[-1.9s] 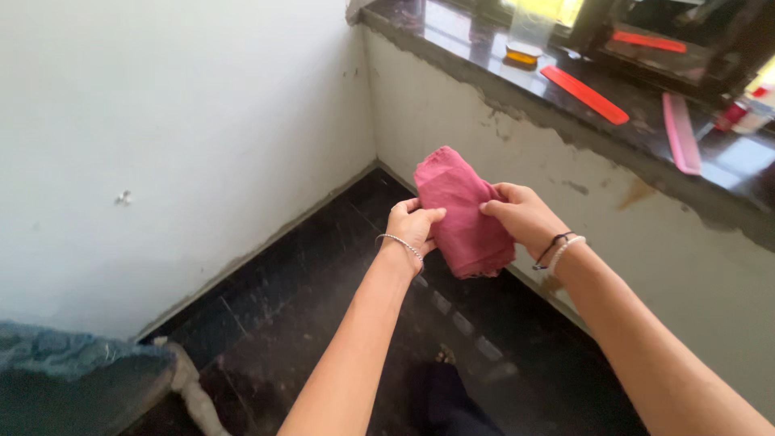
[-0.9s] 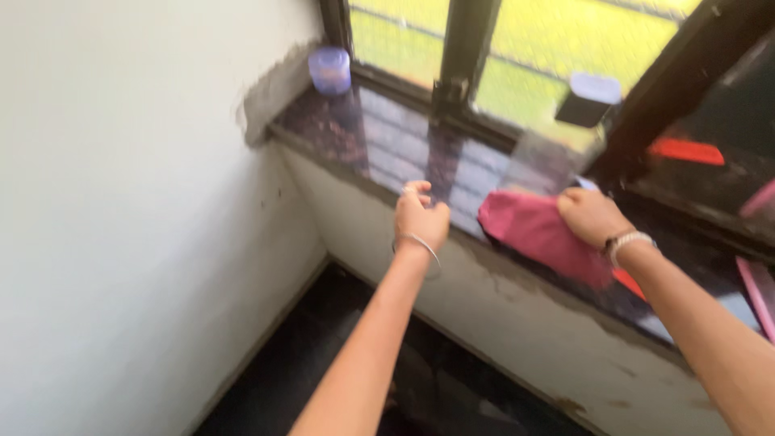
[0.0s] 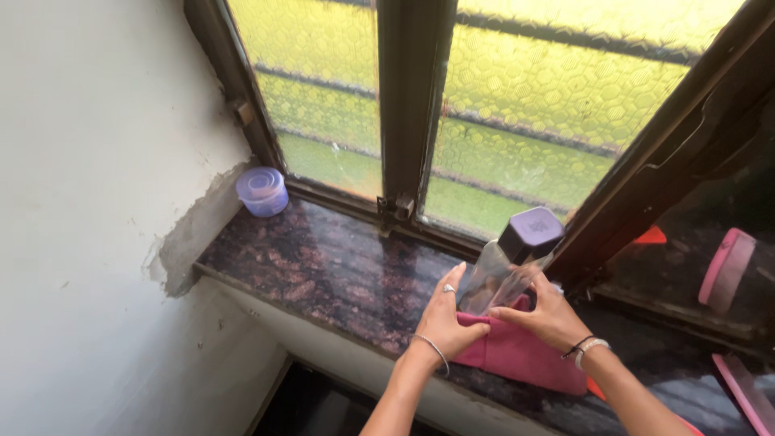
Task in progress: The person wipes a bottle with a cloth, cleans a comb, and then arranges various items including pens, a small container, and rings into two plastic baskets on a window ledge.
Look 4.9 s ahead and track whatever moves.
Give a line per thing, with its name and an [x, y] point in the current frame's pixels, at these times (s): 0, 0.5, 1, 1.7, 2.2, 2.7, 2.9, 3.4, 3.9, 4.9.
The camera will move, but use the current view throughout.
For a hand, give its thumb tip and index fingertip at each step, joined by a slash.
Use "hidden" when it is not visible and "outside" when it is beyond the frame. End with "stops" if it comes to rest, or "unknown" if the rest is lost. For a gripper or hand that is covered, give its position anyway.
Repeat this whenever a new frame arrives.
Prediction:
pink cloth: [521, 351] [521, 351] [521, 351] [395, 155] [381, 171] [399, 198] [375, 136] [426, 191] [380, 162] [423, 199]
clear oil bottle with dark cap: [503, 269] [461, 183] [401, 144] [360, 137] [343, 140] [349, 148] [360, 153] [379, 167] [360, 139] [386, 171]
left hand: [487, 327]/[459, 262] [426, 265]/[416, 241] [423, 185]/[403, 172] [392, 158]/[370, 153] [382, 158]/[372, 159] [394, 181]/[381, 168] [408, 198]/[390, 167] [395, 213]/[390, 168] [396, 199]/[377, 180] [396, 217]/[376, 139]
right hand: [494, 312]/[509, 267] [462, 230]/[484, 206] [424, 235]/[440, 188] [415, 147]/[414, 148] [402, 178]/[400, 170] [417, 181]/[409, 192] [408, 151]/[393, 159] [441, 187]/[428, 202] [400, 183]/[391, 184] [436, 196]/[429, 212]

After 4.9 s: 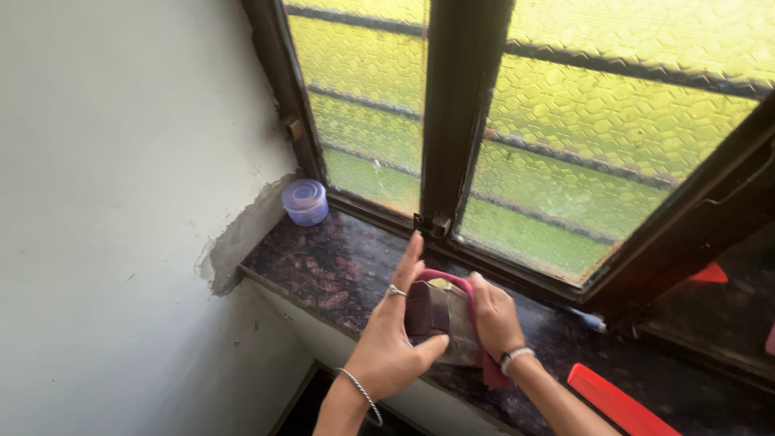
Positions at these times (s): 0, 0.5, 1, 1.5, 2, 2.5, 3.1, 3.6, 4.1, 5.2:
pink cloth: [470, 297] [499, 264] [450, 249] [471, 234] [375, 232] [363, 298] [462, 251] [436, 275] [443, 273] [472, 275]
clear oil bottle with dark cap: [443, 317] [460, 298] [437, 284] [434, 274] [410, 286] [405, 262] [339, 232] [305, 198] [268, 225] [271, 206]
left hand: [442, 336]/[409, 233] [479, 303]/[440, 231] [469, 303]/[431, 253] [452, 306]/[415, 242] [450, 287]/[419, 244] [422, 278]/[387, 236] [349, 243]/[317, 212] [310, 208]/[281, 183] [285, 238]/[251, 226] [332, 266]/[321, 252]
right hand: [476, 272]/[465, 287] [529, 215]/[509, 249] [451, 227]/[433, 236] [490, 199]/[478, 225] [390, 251]/[390, 237] [404, 313]/[389, 302] [479, 231]/[477, 231] [452, 264]/[451, 263] [457, 263]/[458, 260] [483, 256]/[481, 256]

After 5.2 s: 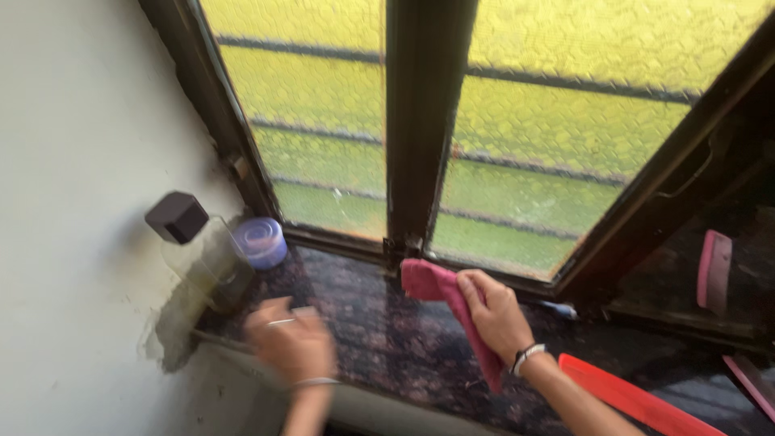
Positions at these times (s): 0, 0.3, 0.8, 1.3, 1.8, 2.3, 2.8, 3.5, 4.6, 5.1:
pink cloth: [458, 305] [515, 297] [583, 325] [558, 391] [654, 429] outside outside outside outside outside
red comb: [636, 402] [636, 402] [701, 411] [591, 420] outside outside outside outside outside outside
maroon plastic basket: hidden hidden hidden hidden outside outside outside outside outside [662, 316]
small red container with green lid: hidden hidden hidden hidden hidden outside outside outside outside [688, 328]
silver metal bangle: hidden hidden hidden hidden hidden hidden hidden outside outside [618, 313]
left hand: [301, 316]/[286, 303] [594, 388]/[571, 370] [582, 405]/[564, 379] [479, 360]/[475, 348] [546, 346]/[521, 337] [681, 330]/[668, 324] outside outside outside [664, 348]/[591, 279]
right hand: [463, 279]/[459, 277] [514, 271]/[508, 270] [571, 293]/[560, 293] [530, 334]/[538, 345] [646, 360]/[651, 390] outside outside outside outside [761, 314]/[769, 312]

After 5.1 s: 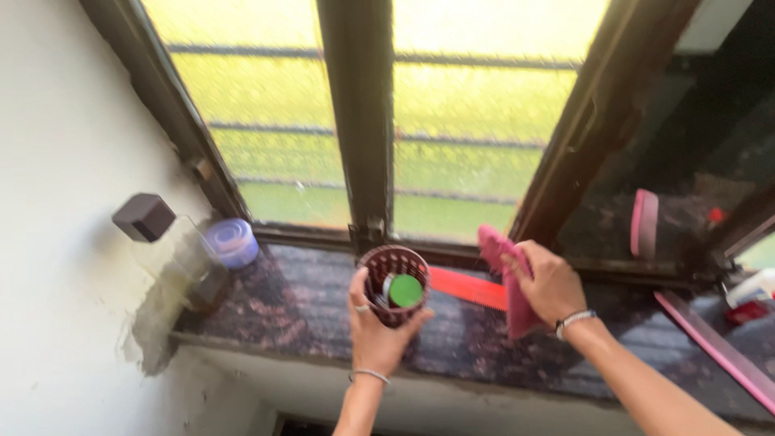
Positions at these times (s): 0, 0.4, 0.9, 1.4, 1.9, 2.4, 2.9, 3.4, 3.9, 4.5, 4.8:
pink cloth: [513, 281] [390, 340] [310, 383] [386, 363] [390, 304] [397, 314] [386, 322] stops
red comb: [478, 291] [457, 313] [427, 343] stops
maroon plastic basket: [392, 286] [316, 318] [233, 310] [203, 292] [237, 329] [248, 325] [246, 331] [239, 341] [260, 337] [255, 298] [241, 285]
maroon plastic basket: hidden hidden [280, 335] [338, 310] stops
small red container with green lid: [404, 291] [321, 327] [244, 313] [211, 295] [243, 336] [254, 332] [254, 332] [222, 330] [188, 348] [113, 389] [113, 389]
silver metal bangle: [389, 289] [314, 327] [236, 320] [196, 303] [227, 340] hidden hidden hidden hidden [263, 371] [263, 371]
left hand: [430, 309]/[361, 265] [358, 337]/[280, 280] [283, 312]/[188, 287] [253, 299]/[131, 271] [273, 342]/[205, 306] [283, 340]/[272, 336] [250, 356]/[241, 335] [166, 365]/[203, 356] [184, 375]/[231, 340] [201, 359]/[244, 325] [251, 339]/[250, 328]
right hand: [505, 258]/[516, 255] [364, 294]/[372, 289] [281, 367]/[286, 282] [357, 350]/[350, 280] [375, 279]/[353, 247] [372, 296]/[356, 265] [343, 286]/[330, 262] [242, 343]/[249, 336] [302, 322]/[288, 331] [291, 296]/[276, 291] [290, 276]/[274, 276]

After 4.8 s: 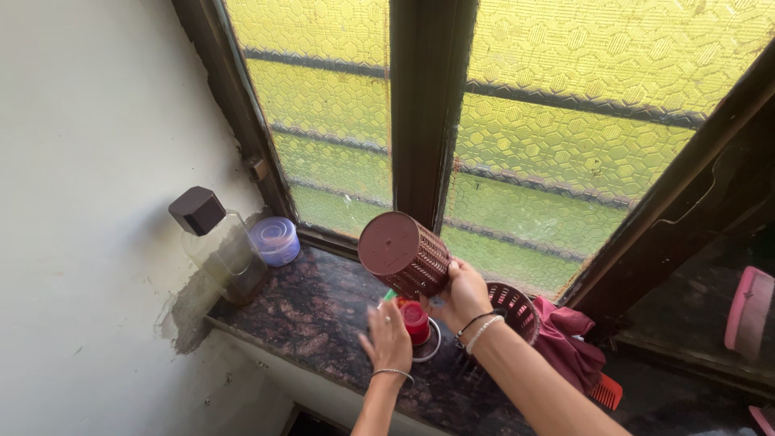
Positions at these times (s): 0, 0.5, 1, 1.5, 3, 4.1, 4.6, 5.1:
maroon plastic basket: [404, 256] [381, 270] [358, 295] [367, 303] [340, 273] [373, 301] [387, 296] [357, 293]
left hand: [396, 308]/[389, 297] [287, 329]/[307, 315] [292, 316]/[313, 300] [335, 310]/[325, 285] [360, 292]/[322, 252] [380, 336]/[345, 277] [394, 330]/[354, 266] [374, 325]/[323, 274]
right hand: [453, 263]/[438, 258] [392, 282]/[386, 275] [382, 334]/[364, 329] [395, 341]/[376, 333] [413, 313]/[417, 295] [373, 321]/[371, 302] [379, 306]/[378, 296] [368, 283]/[364, 279]

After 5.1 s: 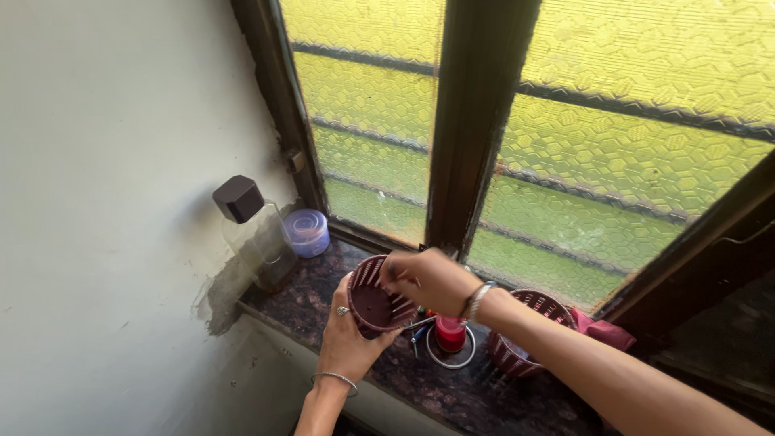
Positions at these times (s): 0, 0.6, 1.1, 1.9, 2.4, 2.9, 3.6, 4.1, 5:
maroon plastic basket: [381, 294] [356, 298] stops
short black pen: [420, 323] [420, 323] [417, 324] [413, 326] [415, 323] [416, 324] [450, 300] stops
left hand: [398, 327]/[349, 273] [384, 341]/[346, 338] [414, 324]/[415, 327] [413, 332]/[412, 328] [411, 331]/[409, 326] [407, 331]/[406, 323] [427, 312]/[415, 318] [446, 324]/[414, 313] [437, 323]/[411, 317]
right hand: [395, 284]/[391, 281] [442, 354]/[429, 316] [452, 333]/[440, 302] [448, 343]/[438, 308] [448, 349]/[439, 317] [449, 354]/[443, 322] [470, 334]/[472, 313] [450, 294]/[462, 334] [436, 311]/[457, 328]

